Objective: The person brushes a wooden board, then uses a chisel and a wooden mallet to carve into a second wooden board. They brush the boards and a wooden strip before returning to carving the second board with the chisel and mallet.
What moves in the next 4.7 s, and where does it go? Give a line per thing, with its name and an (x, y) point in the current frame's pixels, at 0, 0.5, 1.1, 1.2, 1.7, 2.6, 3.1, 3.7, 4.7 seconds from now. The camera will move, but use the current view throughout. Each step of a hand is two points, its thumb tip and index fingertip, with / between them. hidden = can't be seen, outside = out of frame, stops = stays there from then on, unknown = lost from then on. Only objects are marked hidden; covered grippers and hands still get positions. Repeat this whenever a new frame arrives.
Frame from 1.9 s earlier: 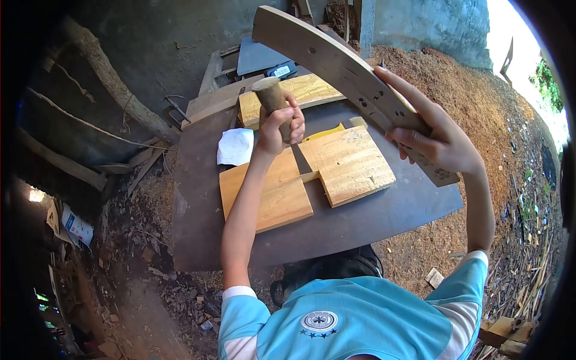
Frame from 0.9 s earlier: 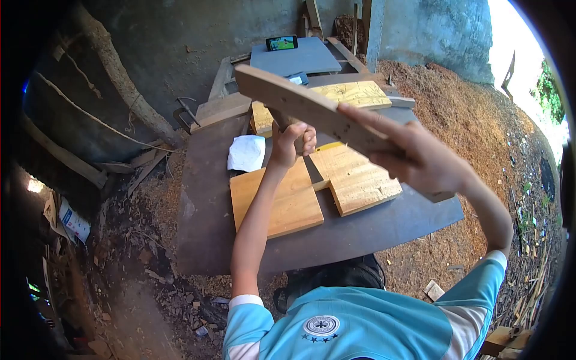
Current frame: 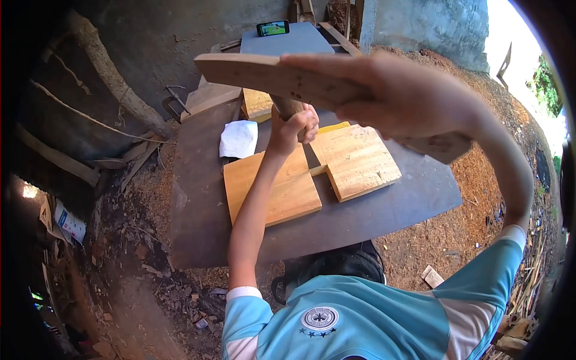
wooden-handled chisel: (295, 119) (295, 120) (294, 119) (295, 119) (296, 122) (297, 121) (298, 119) (259, 145) (253, 104)
flat wooden mallet stick: (333, 88) (357, 17) (469, 12) (383, 56) (334, 92) (329, 91) (307, 83) (361, 103) (433, 152)
left hand: (309, 114)/(306, 110) (314, 120)/(309, 110) (314, 122)/(307, 112) (316, 121)/(309, 114) (318, 124)/(310, 115) (317, 123)/(311, 120) (318, 129)/(310, 120) (270, 152)/(260, 142) (255, 98)/(244, 87)
right hand: (335, 103)/(306, 77) (354, 34)/outside outside (358, 58)/(336, 29) (362, 110)/(319, 72) (355, 119)/(321, 81) (364, 89)/(313, 46) (356, 113)/(369, 91) (429, 157)/(437, 147)

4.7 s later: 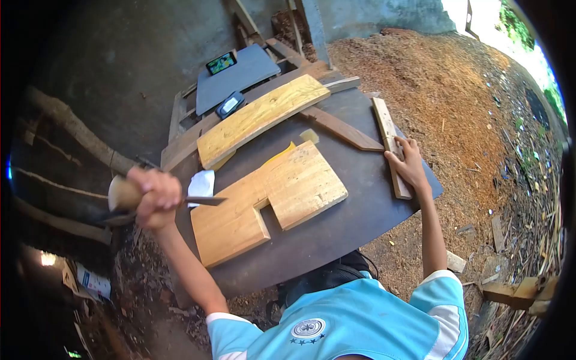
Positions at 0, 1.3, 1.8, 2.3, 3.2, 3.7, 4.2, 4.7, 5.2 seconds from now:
wooden-handled chisel: (153, 198) (157, 242) (152, 221) (153, 219) (155, 221) (155, 222) (156, 224) stops
notched wooden board: (263, 194) (177, 244) (162, 228) (162, 233) (165, 231) (166, 232) (166, 234) (166, 232) (166, 228)
yellow paintbrush: (279, 155) (309, 133) (267, 172) (204, 286) (210, 281) (230, 257) (207, 246) (221, 207) (242, 270)
left hand: (150, 196)/(146, 186) (172, 245)/(157, 224) (161, 224)/(151, 215) (162, 224)/(150, 215) (165, 227)/(152, 215) (165, 227)/(150, 218) (165, 228)/(150, 220) stops
right hand: (388, 154)/(397, 138) (322, 145)/(313, 133) (281, 167)/(269, 155) (203, 283)/(195, 283) (212, 293)/(205, 294) (235, 266)/(233, 267) (212, 252)/(206, 251) (226, 214)/(226, 211) (243, 278)/(242, 268)

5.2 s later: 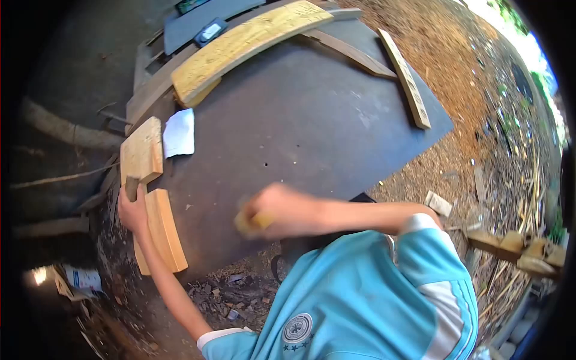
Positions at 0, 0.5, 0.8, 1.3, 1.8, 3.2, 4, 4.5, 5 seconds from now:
wooden-handled chisel: (132, 191) (186, 166) (229, 215) (242, 222) (233, 213) stops
flat wooden mallet stick: (406, 77) (406, 77) (406, 77) (406, 77) (406, 77) (191, 188) (179, 192) stops
yellow paintbrush: (255, 221) (250, 262) (474, 172) (229, 168) (498, 187) (219, 106) (235, 86) (344, 50) (306, 54)
left hand: (137, 189)/(124, 187) (201, 160)/(184, 147) (252, 226)/(247, 196) (261, 241)/(252, 212) (344, 108)/(374, 103) (229, 232)/(232, 227) (212, 222)/(226, 205) (192, 234)/(214, 201) (206, 190)/(232, 164)
right hand: (259, 233)/(254, 219) (258, 265)/(252, 262) (463, 171)/(465, 170) (244, 188)/(245, 178) (492, 181)/(490, 181) (213, 115)/(211, 108) (227, 93)/(227, 87) (331, 53)/(339, 52) (297, 57)/(306, 59)

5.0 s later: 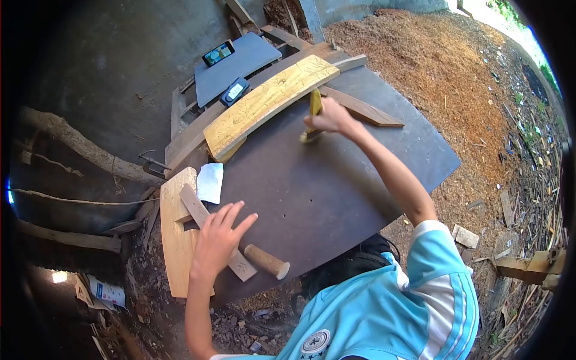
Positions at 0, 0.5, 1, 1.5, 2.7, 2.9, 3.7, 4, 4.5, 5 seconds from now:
yellow paintbrush: (314, 115) (322, 134) (366, 167) (298, 116) (388, 78) (369, 82) (368, 73) (344, 87) (328, 89) (415, 57)
pointed dark wooden strip: (362, 108) (362, 108) (358, 93) (360, 92) (352, 91) (354, 102) (347, 113) (337, 117) (319, 134) (308, 137)
left hand: (231, 235)/(252, 216) (260, 118)/(275, 109) (381, 113)/(393, 105) (383, 109)/(391, 103) (397, 108)/(398, 104) (397, 125)/(398, 123) (386, 145)/(385, 145) (376, 157)/(375, 155) (339, 184)/(342, 178) (324, 191)/(327, 185)
right hand: (306, 120)/(315, 119) (323, 137)/(327, 133) (361, 172)/(356, 161) (286, 109)/(283, 109) (408, 77)/(393, 73) (386, 72)/(379, 80) (376, 62)/(374, 70) (350, 76)/(346, 82) (330, 77)/(330, 86) (404, 54)/(403, 61)

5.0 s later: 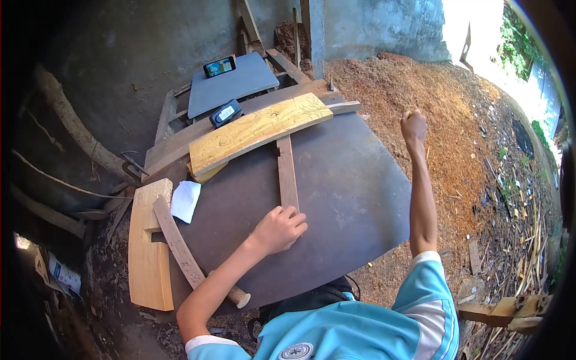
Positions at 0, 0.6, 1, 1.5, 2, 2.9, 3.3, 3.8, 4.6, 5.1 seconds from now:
yellow paintbrush: (408, 114) (395, 119) (378, 129) (355, 145) (334, 154) (340, 187) (322, 214) (343, 220) (457, 203) (452, 216)
pointed dark wooden strip: (288, 180) (288, 179) (288, 179) (288, 181) (288, 178) (288, 179) (289, 181) (288, 183) (311, 175) (346, 150)
left hand: (294, 233)/(298, 228) (294, 233)/(309, 217) (295, 236)/(304, 218) (296, 236)/(305, 216) (297, 234)/(306, 215) (295, 235)/(301, 220) (296, 234)/(302, 218) (295, 235)/(302, 219) (333, 219)/(337, 212) (390, 176)/(390, 170)
right hand: (398, 109)/(395, 116) (392, 107)/(391, 115) (392, 113)/(395, 120) (360, 127)/(361, 133) (333, 165)/(336, 164) (337, 199)/(340, 194) (322, 225)/(321, 222) (336, 220)/(339, 215) (448, 199)/(451, 204) (444, 209)/(443, 211)

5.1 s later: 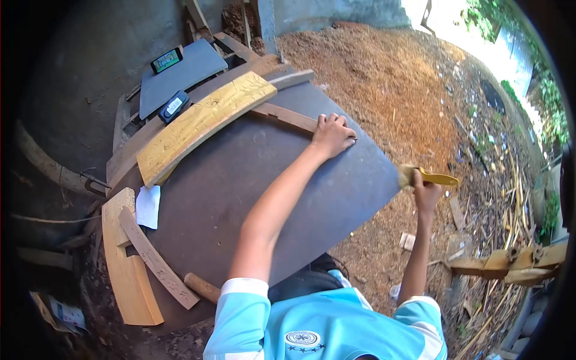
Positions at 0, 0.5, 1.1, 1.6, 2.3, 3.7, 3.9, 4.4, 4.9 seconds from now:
wooden-handled chisel: (194, 283) (194, 283) (191, 291) (178, 295) (164, 278) (148, 292) (136, 309) (121, 311) (124, 309)
flat wooden mallet stick: (153, 261) (153, 261) (158, 265) (157, 271) (149, 255) (152, 266) (139, 279) (121, 289) (117, 284)
yellow paintbrush: (427, 177) (342, 185) (258, 270) (229, 252) (240, 185) (198, 279) (188, 213) (167, 322) (169, 282)
left hand: (353, 143)/(351, 137) (239, 184)/(241, 170) (217, 311)/(208, 301) (202, 309)/(193, 300) (173, 291)/(155, 287) (162, 297)/(147, 290) (151, 312)/(143, 304) (133, 315)/(124, 313) (137, 315)/(121, 312)
right hand: (417, 171)/(417, 173) (331, 194)/(334, 194) (259, 277)/(242, 276) (220, 253)/(202, 253) (229, 180)/(216, 178) (203, 290)/(191, 284) (190, 214)/(177, 207) (176, 327)/(168, 332) (177, 285)/(169, 281)

